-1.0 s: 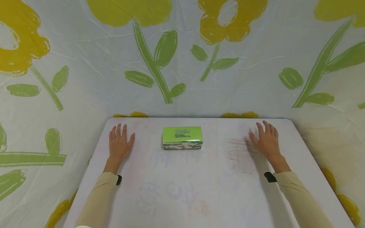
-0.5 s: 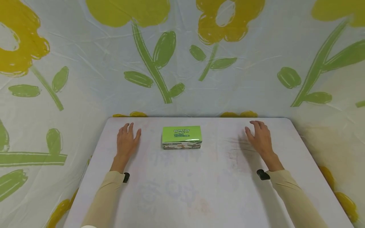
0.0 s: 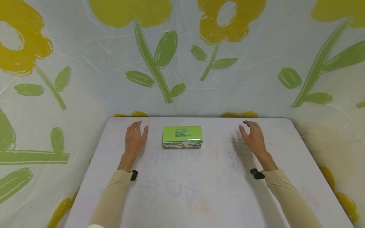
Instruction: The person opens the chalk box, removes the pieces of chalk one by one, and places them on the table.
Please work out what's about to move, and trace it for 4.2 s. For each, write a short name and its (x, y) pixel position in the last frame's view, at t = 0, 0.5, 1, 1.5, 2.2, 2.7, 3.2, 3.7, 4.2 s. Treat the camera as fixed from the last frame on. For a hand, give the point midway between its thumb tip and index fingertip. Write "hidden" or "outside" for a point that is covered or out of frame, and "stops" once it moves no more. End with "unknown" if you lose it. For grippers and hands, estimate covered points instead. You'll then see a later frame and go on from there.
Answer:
green-lidded cardboard chalk box: (182, 137) (182, 137) (182, 137) (182, 137) (184, 138) (185, 141) (187, 145) stops
left hand: (150, 125) (157, 124) (165, 125) (168, 128) (171, 131) (173, 134) (175, 138) (179, 146) (179, 146)
right hand: (248, 125) (239, 124) (227, 125) (214, 127) (207, 129) (209, 132) (211, 136) (211, 139) (201, 144)

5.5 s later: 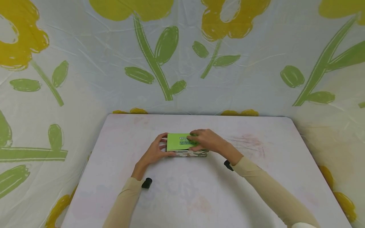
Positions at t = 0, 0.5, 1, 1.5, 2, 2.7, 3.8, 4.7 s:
right hand: (195, 144) (195, 142) (195, 141) (208, 133) (212, 136) (213, 129) stops

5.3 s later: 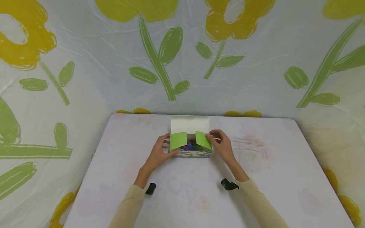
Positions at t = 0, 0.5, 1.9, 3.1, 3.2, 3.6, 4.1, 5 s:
left hand: (180, 143) (181, 143) (174, 145) (173, 148) (173, 148) (174, 149) (179, 150) (184, 148)
right hand: (214, 134) (211, 143) (222, 146) (218, 149) (218, 149) (218, 149) (221, 148) (209, 142)

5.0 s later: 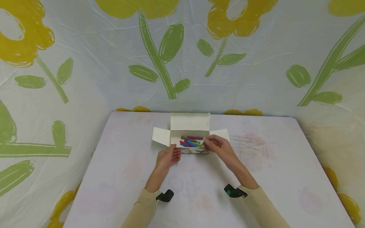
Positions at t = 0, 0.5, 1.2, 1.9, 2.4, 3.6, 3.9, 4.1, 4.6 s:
blue chalk stick: (190, 143) (190, 143) (190, 143) (190, 142) (190, 141) (221, 130) (230, 130) (235, 132) (235, 140)
right hand: (210, 141) (201, 136) (196, 141) (195, 143) (197, 139) (227, 121) (238, 120) (242, 123) (242, 132)

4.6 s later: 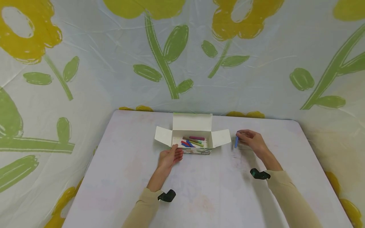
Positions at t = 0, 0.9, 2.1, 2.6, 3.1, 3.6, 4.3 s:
blue chalk stick: (189, 144) (189, 144) (189, 144) (189, 144) (189, 144) (189, 142) (193, 136)
right hand: (244, 133) (243, 137) (226, 121) (210, 129) (199, 138) (196, 143) (199, 137)

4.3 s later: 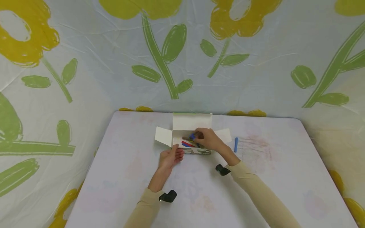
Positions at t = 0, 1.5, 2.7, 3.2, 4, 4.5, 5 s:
blue chalk stick: (193, 136) (231, 128) (240, 146) stops
right hand: (200, 138) (239, 122) (248, 140) (248, 138) (239, 124) (223, 124) (208, 130)

